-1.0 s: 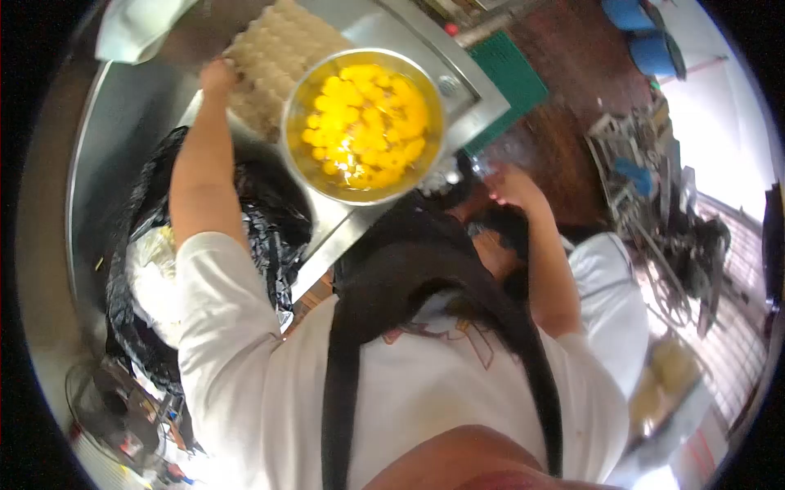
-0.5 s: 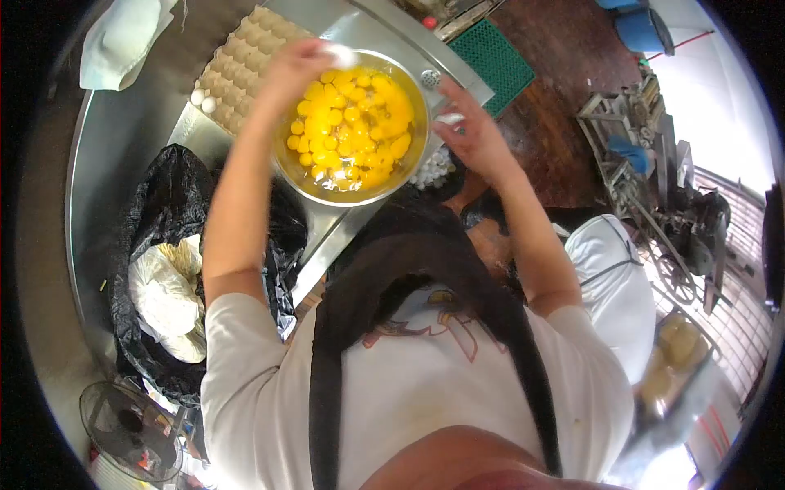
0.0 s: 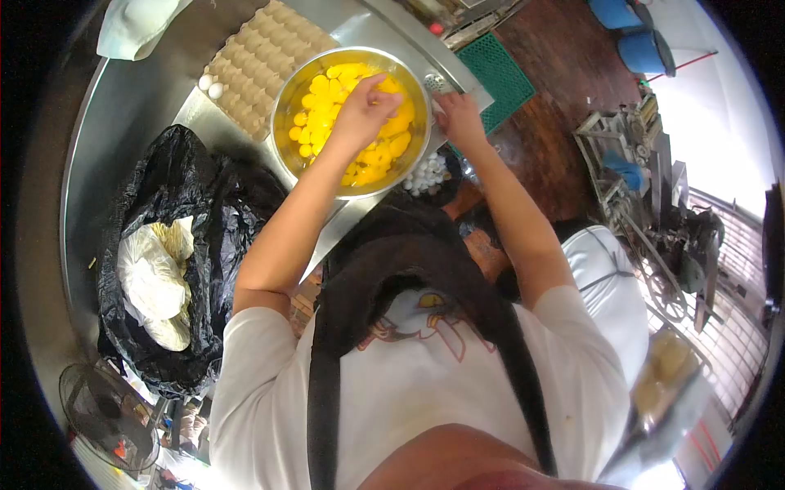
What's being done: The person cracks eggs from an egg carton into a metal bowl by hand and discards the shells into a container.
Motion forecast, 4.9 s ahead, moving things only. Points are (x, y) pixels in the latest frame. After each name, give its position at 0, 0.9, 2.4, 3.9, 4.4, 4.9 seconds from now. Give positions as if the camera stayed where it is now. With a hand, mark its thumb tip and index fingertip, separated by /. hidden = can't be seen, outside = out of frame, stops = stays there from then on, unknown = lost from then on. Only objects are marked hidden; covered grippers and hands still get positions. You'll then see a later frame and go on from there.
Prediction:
white egg: (438, 105) (382, 114) (425, 108) hidden hidden hidden
white egg: (216, 91) (216, 91) (216, 91) (418, 111) (441, 100) (387, 116)
left hand: (398, 101)/(385, 81) (383, 126)/(379, 106) (317, 82)/(304, 48) (405, 110)/(407, 107) (371, 120)/(372, 112) (383, 127)/(381, 108)
right hand: (437, 111)/(436, 91) (387, 131)/(378, 104) (428, 121)/(422, 95) (415, 126)/(412, 95) (439, 106)/(440, 86) (388, 126)/(380, 103)

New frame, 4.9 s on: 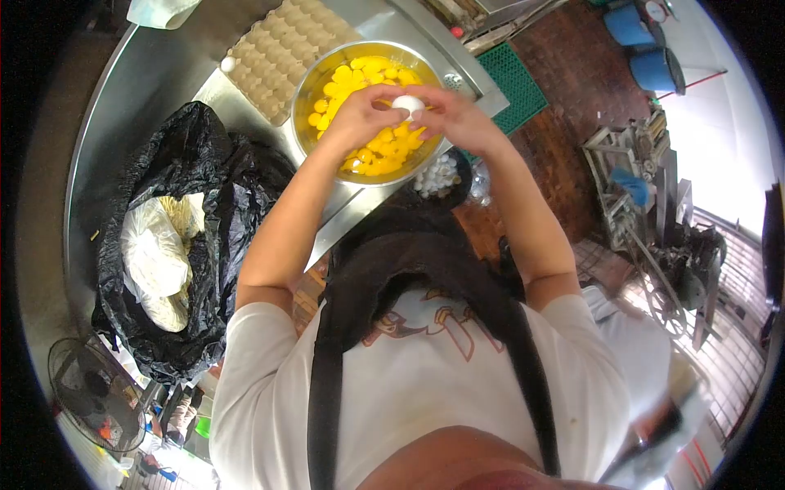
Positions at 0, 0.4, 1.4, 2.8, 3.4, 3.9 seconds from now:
white egg: (408, 107) (399, 109) (440, 90) hidden hidden hidden
white egg: (228, 64) (228, 64) (228, 64) (445, 90) (453, 95) (414, 115)
left hand: (405, 115)/(403, 98) (396, 120)/(396, 102) (350, 58)/(343, 32) (433, 90)/(416, 73) (405, 111)/(398, 92) (410, 125)/(408, 106)
right hand: (411, 113)/(404, 92) (403, 124)/(398, 99) (443, 106)/(438, 79) (438, 107)/(441, 74) (449, 91)/(448, 85) (417, 127)/(411, 103)

